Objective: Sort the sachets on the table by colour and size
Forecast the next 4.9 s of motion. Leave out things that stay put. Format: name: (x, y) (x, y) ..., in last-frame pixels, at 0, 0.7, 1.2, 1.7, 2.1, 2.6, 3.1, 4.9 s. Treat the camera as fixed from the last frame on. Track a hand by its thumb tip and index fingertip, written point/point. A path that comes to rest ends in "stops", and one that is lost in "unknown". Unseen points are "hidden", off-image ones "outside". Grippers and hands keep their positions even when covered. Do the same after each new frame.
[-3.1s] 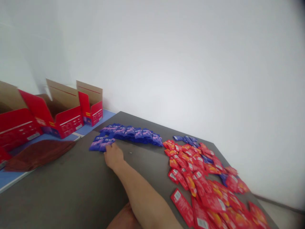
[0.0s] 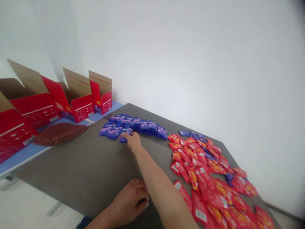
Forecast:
blue sachet: (210, 157) (210, 157) (210, 157) (207, 150) (203, 148) (151, 155) (150, 153) (126, 137)
left hand: (146, 205)/(149, 206) (146, 201)/(153, 201) (145, 199)/(143, 194) unknown
right hand: (122, 135)/(126, 137) (116, 141)/(120, 137) (179, 141)/(181, 142) (211, 155)/(209, 154) (209, 145)/(200, 143) (158, 143)/(156, 140) (146, 156)/(154, 152) (167, 129)/(172, 129)

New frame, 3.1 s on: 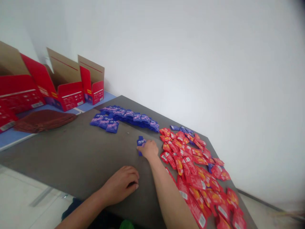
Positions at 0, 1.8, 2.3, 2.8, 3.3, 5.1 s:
blue sachet: (141, 144) (118, 128) stops
blue sachet: (175, 128) hidden hidden (162, 123) (128, 133) (124, 130)
right hand: (137, 147)/(145, 144) (159, 123)/(163, 123) (170, 129)/(170, 126) (164, 124)/(163, 125) (133, 135)/(133, 132) (180, 125)/(180, 125)

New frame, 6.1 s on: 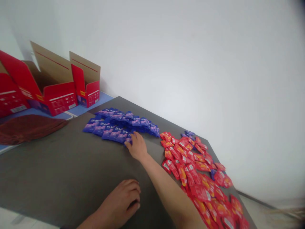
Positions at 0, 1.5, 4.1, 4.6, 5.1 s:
blue sachet: hidden hidden (210, 167) (181, 154) (147, 139)
right hand: (127, 141)/(131, 134) (216, 171)/(214, 170) (209, 168)/(213, 168) (231, 172)/(228, 173) (153, 146)/(150, 144)

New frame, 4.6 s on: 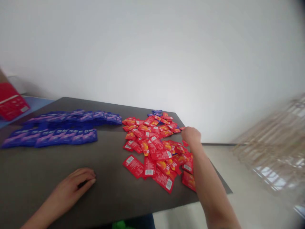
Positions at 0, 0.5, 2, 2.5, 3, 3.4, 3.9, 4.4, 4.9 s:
blue sachet: (145, 134) (101, 132) (97, 135) stops
blue sachet: hidden hidden hidden (181, 138) (168, 127) (122, 126) (109, 133) (106, 133) (106, 133)
red sachet: (162, 155) (162, 155) (162, 155) (162, 155) (162, 155) hidden hidden hidden (158, 145)
right hand: (184, 131)/(184, 133) (109, 136)/(107, 136) unknown

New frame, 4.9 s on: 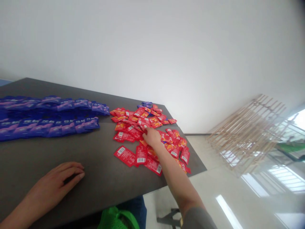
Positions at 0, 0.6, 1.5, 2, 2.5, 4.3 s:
blue sachet: hidden (150, 136) (150, 135) (142, 117) (99, 123) (101, 123)
red sachet: (149, 136) (159, 138) hidden hidden hidden hidden
right hand: (144, 135)/(145, 131) (136, 146)/(143, 142) (148, 135)/(152, 133) (145, 119)/(144, 115) (91, 133)/(98, 123) (163, 137)/(162, 136)

